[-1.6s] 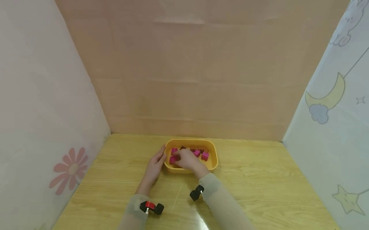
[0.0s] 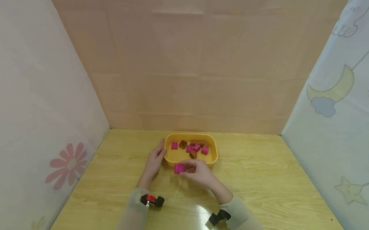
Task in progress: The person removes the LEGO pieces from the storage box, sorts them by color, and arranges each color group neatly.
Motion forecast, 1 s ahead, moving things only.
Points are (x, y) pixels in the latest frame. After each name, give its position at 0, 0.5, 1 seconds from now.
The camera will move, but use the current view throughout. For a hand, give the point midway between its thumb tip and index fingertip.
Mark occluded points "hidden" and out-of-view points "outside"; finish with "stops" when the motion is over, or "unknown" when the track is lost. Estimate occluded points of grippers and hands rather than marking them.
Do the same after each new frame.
pink square LEGO brick: (179, 169) (178, 172) (174, 177)
right hand: (181, 171) (180, 175) (176, 180)

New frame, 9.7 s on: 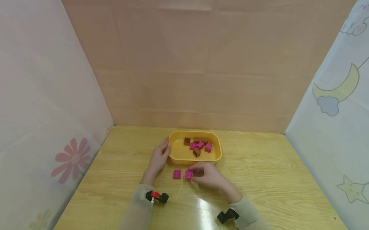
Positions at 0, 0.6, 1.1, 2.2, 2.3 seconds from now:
right hand: (192, 177) (191, 177) (190, 177) (198, 172) (200, 168)

